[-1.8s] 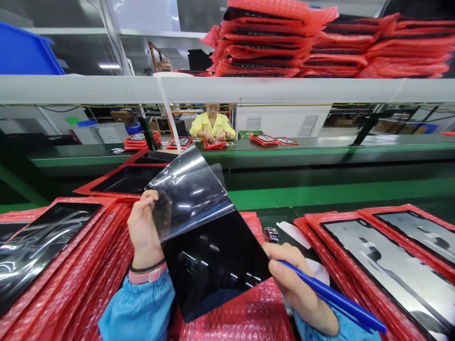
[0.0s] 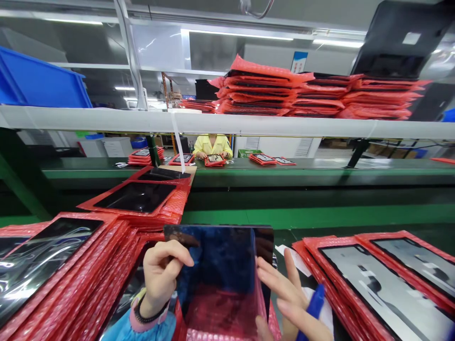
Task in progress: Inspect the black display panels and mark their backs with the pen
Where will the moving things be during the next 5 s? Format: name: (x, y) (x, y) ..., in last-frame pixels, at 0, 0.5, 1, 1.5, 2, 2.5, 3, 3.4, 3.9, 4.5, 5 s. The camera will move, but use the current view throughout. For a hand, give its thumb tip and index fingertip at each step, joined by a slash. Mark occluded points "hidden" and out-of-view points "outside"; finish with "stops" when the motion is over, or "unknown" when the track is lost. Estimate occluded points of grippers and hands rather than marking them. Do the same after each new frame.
blue pen: (311, 314) (367, 339) (337, 289) (320, 265) (321, 261) (322, 260) (325, 252) (334, 254) (345, 266) (329, 256) (303, 255)
black display panel: (220, 282) (241, 301) (259, 298) (255, 292) (251, 294) (248, 291) (255, 286) (260, 286) (260, 292) (255, 291) (244, 311)
left hand: (185, 253)/(191, 267) (202, 287)/(223, 292) unknown
right hand: (259, 308)/(271, 302) (293, 290)/(303, 332) (299, 254)/(322, 257) (287, 238)/(301, 235) (285, 234)/(298, 231) (285, 234)/(299, 230) (291, 229)/(305, 226) (297, 230)/(309, 226) (303, 240)/(318, 232) (288, 228)/(301, 225) (279, 233)/(286, 226)

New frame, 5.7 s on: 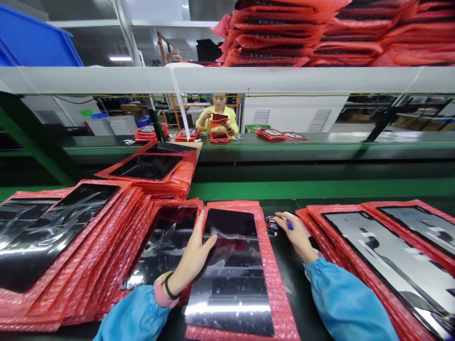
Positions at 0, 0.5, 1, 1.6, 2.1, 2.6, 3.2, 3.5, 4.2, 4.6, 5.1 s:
blue pen: (287, 223) (285, 284) (293, 282) (297, 280) (293, 266) (282, 267) (286, 260) (286, 259) (320, 224) (316, 223) (309, 230)
black display panel: (230, 265) (221, 265) (220, 265) (162, 252) (163, 247) (155, 229) stops
black display panel: hidden hidden hidden (234, 257) (234, 257) (234, 257) (236, 255) (234, 253) (239, 219) (229, 208) (228, 206)
red bubble wrap sleeve: (238, 270) (238, 270) (233, 265) (165, 255) (164, 252) (153, 232) stops
left hand: (215, 231)/(204, 208) (204, 257)/(204, 249) (222, 248)/(221, 247) (156, 240)/(152, 240) (149, 236)/(147, 232) (195, 241)/(196, 239) (216, 233)/(208, 237) (230, 235)/(229, 229) (219, 204)/(212, 183) (208, 200)/(200, 176) (209, 198)/(201, 178)
right hand: (275, 213)/(276, 214) (265, 262)/(259, 251) (268, 257)/(262, 248) (268, 253)/(263, 246) (279, 246)/(260, 245) (252, 258)/(266, 272) (254, 250)/(265, 265) (256, 247)/(260, 259) (283, 204)/(274, 198) (269, 207)/(266, 194) (265, 206)/(254, 201)

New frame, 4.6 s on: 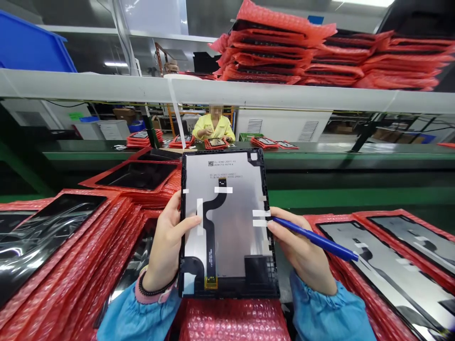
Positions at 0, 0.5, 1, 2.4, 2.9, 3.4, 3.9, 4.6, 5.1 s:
blue pen: (314, 239) (308, 245) (304, 250) (304, 228) (297, 242) (306, 252) (308, 254) (286, 258) (299, 257)
black display panel: (226, 223) (225, 220) (221, 223) (243, 218) (238, 216) (249, 211) (235, 217) (212, 203) (202, 221)
left hand: (204, 214)/(195, 188) (205, 211)/(196, 189) (202, 212)/(193, 187) (216, 234)/(237, 220) (247, 280)/(259, 284) (209, 218)/(209, 226) (180, 200)/(179, 202) (158, 197)/(158, 198) unknown
right hand: (266, 222)/(263, 208) (262, 219)/(251, 214) (257, 242)/(248, 219) (300, 215)/(254, 212) (273, 237)/(252, 233) (276, 246)/(260, 214) (282, 243)/(256, 220) (245, 254)/(235, 220) (258, 245)/(246, 224)

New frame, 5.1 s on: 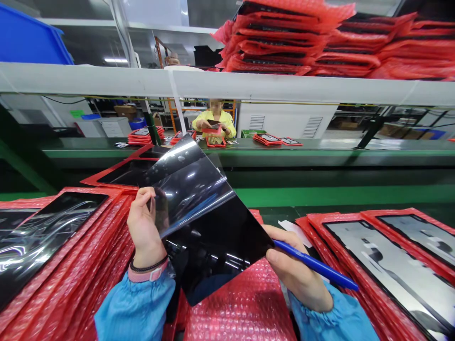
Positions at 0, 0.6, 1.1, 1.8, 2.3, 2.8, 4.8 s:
blue pen: (315, 265) (310, 255) (312, 255) (299, 274) (270, 274) (312, 279) (309, 219)
black display panel: (206, 223) (207, 233) (212, 239) (220, 255) (218, 246) (226, 247) (257, 258)
right hand: (269, 250)/(254, 227) (258, 240)/(265, 255) (259, 237)/(267, 271) (241, 258)/(238, 232) (237, 268)/(274, 226) (270, 263)/(280, 265) (277, 206)/(283, 197)

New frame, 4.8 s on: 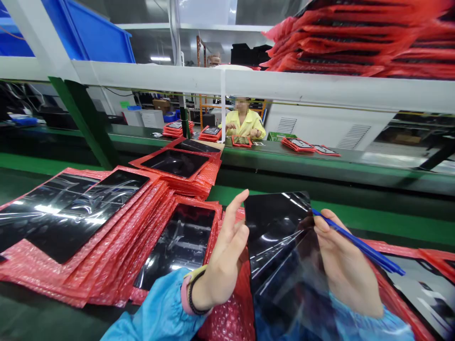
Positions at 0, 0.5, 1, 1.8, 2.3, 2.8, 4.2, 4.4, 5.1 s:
blue pen: (357, 242) (368, 249) (356, 242) (330, 250) (317, 252) (303, 293) (328, 298) (323, 300) (320, 299)
black display panel: (291, 270) (285, 269) (281, 267) (256, 281) (260, 284) (255, 283) (181, 246) (193, 244) (193, 244)
red bubble wrap sleeve: (235, 303) (235, 303) (235, 303) (235, 303) (235, 303) (261, 286) (184, 254) (197, 254) (197, 254)
left hand: (243, 222)/(238, 192) (241, 205)/(246, 186) (235, 200)/(244, 185) (240, 223)/(232, 202) (235, 224)/(224, 203) (232, 256)/(219, 256) (176, 228)/(177, 211) (209, 237)/(210, 227) (235, 252)/(230, 246)
right hand: (316, 220)/(323, 212) (323, 232)/(333, 220) (318, 224)/(328, 217) (310, 235)/(310, 228) (302, 240)/(300, 236) (279, 271)/(273, 263) (316, 270)/(289, 254) (291, 270)/(290, 276) (285, 281)/(304, 303)

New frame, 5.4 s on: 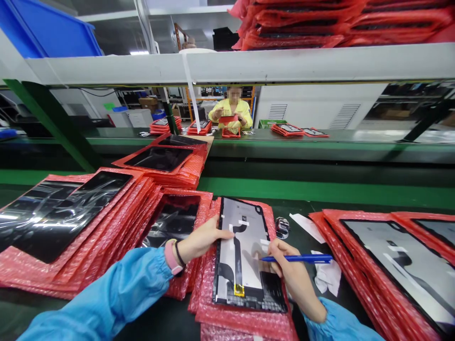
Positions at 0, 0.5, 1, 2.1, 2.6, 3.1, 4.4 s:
blue pen: (297, 259) (350, 260) (342, 250) hidden hidden (319, 248) hidden
black display panel: (247, 253) (246, 222) (237, 212) (249, 210) (261, 205) (248, 199) (219, 213)
left hand: (235, 238)/(233, 224) (229, 209)/(225, 190) (217, 194)/(211, 174) (232, 217)/(255, 210) (225, 219)/(233, 221) (191, 179)/(193, 181) (170, 178)/(170, 183)
right hand: (267, 241)/(269, 259) (323, 222)/(303, 219) (287, 215)/(275, 208) unknown

